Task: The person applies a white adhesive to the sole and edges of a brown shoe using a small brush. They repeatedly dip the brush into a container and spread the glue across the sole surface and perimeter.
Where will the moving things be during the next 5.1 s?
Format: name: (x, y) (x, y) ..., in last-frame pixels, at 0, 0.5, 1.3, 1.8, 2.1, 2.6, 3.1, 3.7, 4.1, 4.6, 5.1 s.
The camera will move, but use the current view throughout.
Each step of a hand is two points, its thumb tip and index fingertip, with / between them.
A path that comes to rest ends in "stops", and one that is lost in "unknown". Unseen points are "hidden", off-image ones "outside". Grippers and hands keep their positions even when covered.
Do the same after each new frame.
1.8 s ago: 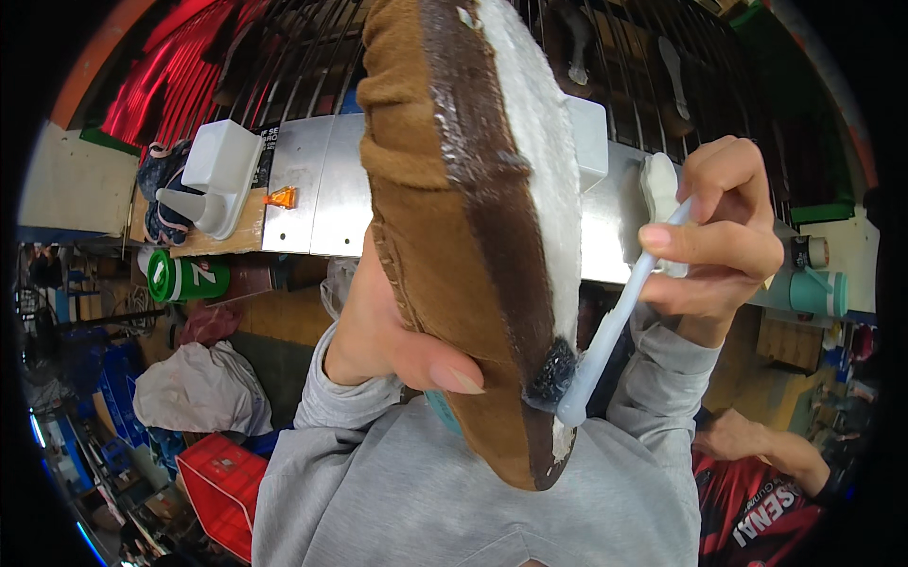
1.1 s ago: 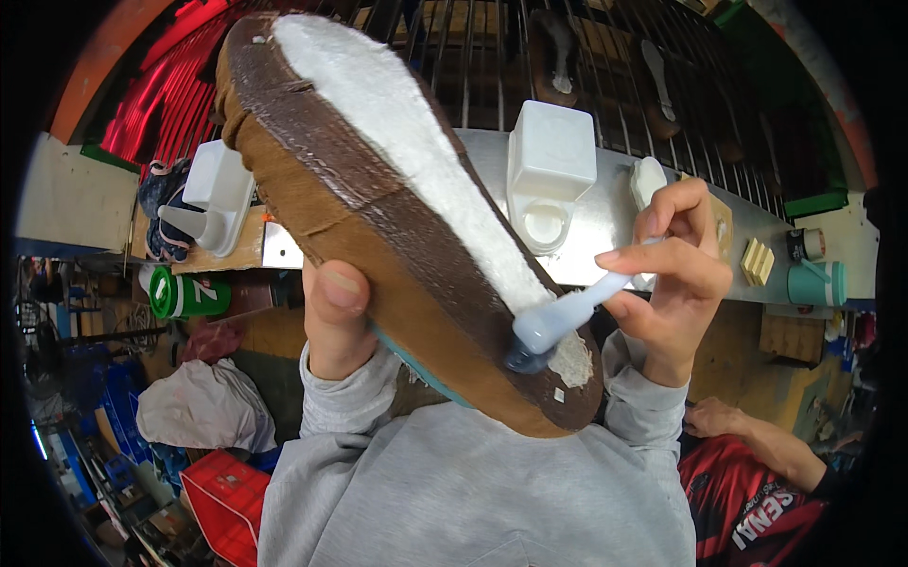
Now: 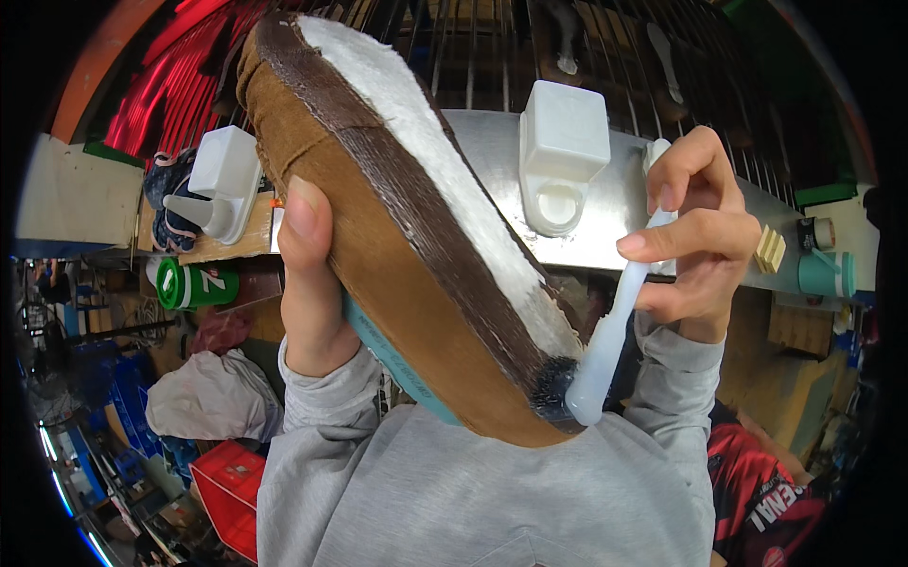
small white-handled glue brush: (620, 312) (570, 317) (485, 286) (547, 304) (521, 285) (584, 294) (583, 223) (581, 221) (590, 215) (587, 213) (578, 218)
brown suede shoe with white underside: (411, 234) (444, 297) (499, 350) (521, 356) (534, 355) (522, 351) (201, 75) (120, 153) (123, 172) (140, 179) (150, 126)
left hand: (281, 204)/(365, 140) (356, 179)/(458, 181) (473, 271)/(567, 269) (466, 285)/(552, 249) (463, 293)/(545, 236) (441, 285)/(509, 196) (201, 198)/(294, 79) (106, 326)/(144, 148) (128, 352)/(124, 160) (133, 303)/(142, 148) (136, 242)/(183, 118)
right hand: (606, 315)/(623, 244) (577, 329)/(573, 241) (526, 289)/(501, 222) (569, 276)/(557, 237) (566, 288)/(550, 237) (607, 274)/(593, 238) (591, 225)/(601, 227) (590, 234)/(601, 226) (598, 227)/(609, 218) (597, 229)/(608, 219) (587, 231)/(601, 228)

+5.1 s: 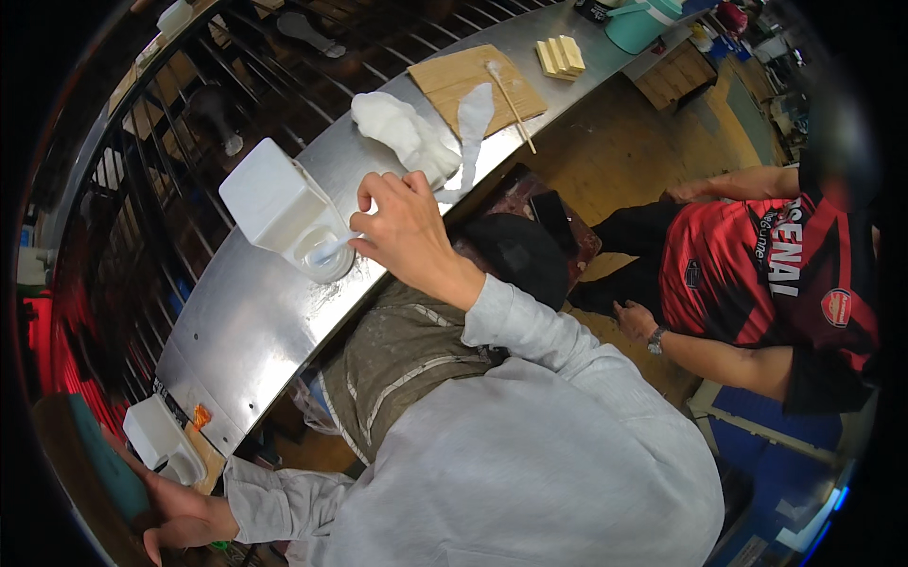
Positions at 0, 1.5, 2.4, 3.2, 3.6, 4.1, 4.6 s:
small white-handled glue brush: (340, 245) (132, 283) (272, 359) (319, 399) (299, 353) (231, 337) (292, 384)
brown suede shoe with white underside: (92, 479) (180, 361) (169, 392) (156, 435) (162, 438) (150, 450) (165, 453)
left hand: (146, 542)/(99, 451) (283, 409)/(246, 497) (255, 421)/(219, 488) (183, 417)/(134, 446) (148, 413)/(110, 437) (149, 416)/(112, 448) (148, 403)/(98, 434)
right hand: (359, 243)/(364, 231) (156, 309)/(108, 225) (291, 348)/(197, 298) (335, 394)/(256, 347) (304, 358)/(256, 302) (249, 347)/(211, 281) (307, 382)/(228, 342)

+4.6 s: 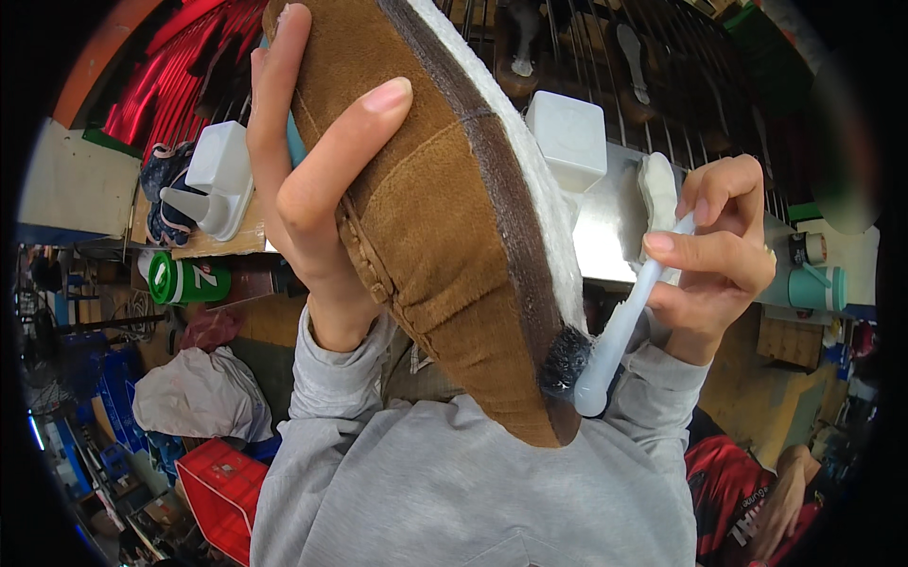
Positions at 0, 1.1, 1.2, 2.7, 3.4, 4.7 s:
small white-handled glue brush: (627, 312) (593, 224) (595, 223) (595, 308) (556, 303) (637, 216)
brown suede shoe with white underside: (440, 213) (232, 261) (242, 258) (457, 251) (485, 324) (373, 39)
left hand: (484, 157)/(380, 76) (332, 165)/(279, 123) (331, 165)/(279, 124) (431, 193)/(387, 128) (479, 302)/(535, 246) (343, 60)/(352, 55)
right hand: (604, 315)/(647, 244) (602, 238)/(611, 234) (605, 238)/(613, 233) (575, 326)/(598, 229) (561, 314)/(548, 229) (630, 222)/(633, 215)

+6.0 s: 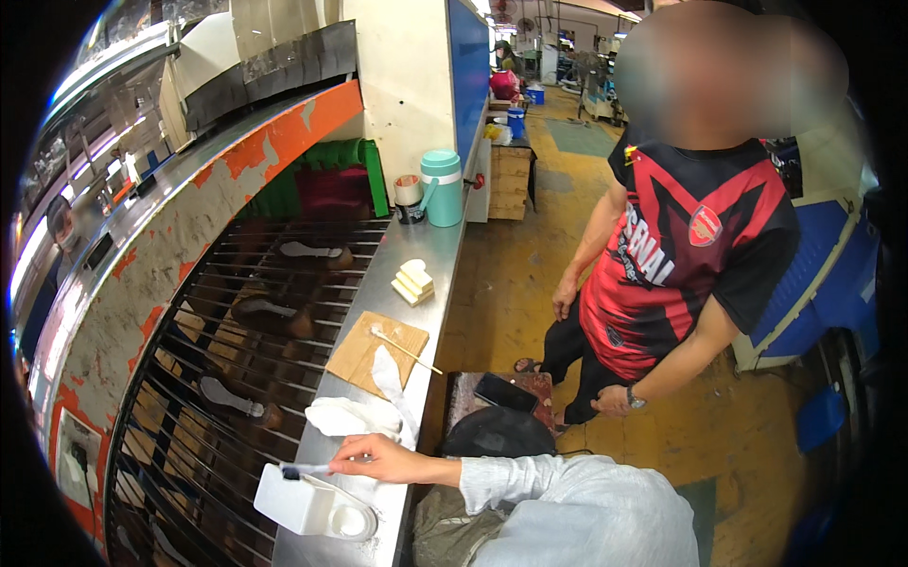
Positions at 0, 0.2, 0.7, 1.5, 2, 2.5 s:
small white-handled glue brush: (319, 468) (352, 507) (356, 505) (349, 499) outside outside
left hand: (274, 467)/(224, 450) (247, 505)/(222, 475) unknown
right hand: (338, 473)/(335, 473) (354, 498)/(358, 489) (366, 506)/(358, 497) (355, 490)/(350, 481) outside (389, 557)/(370, 551)

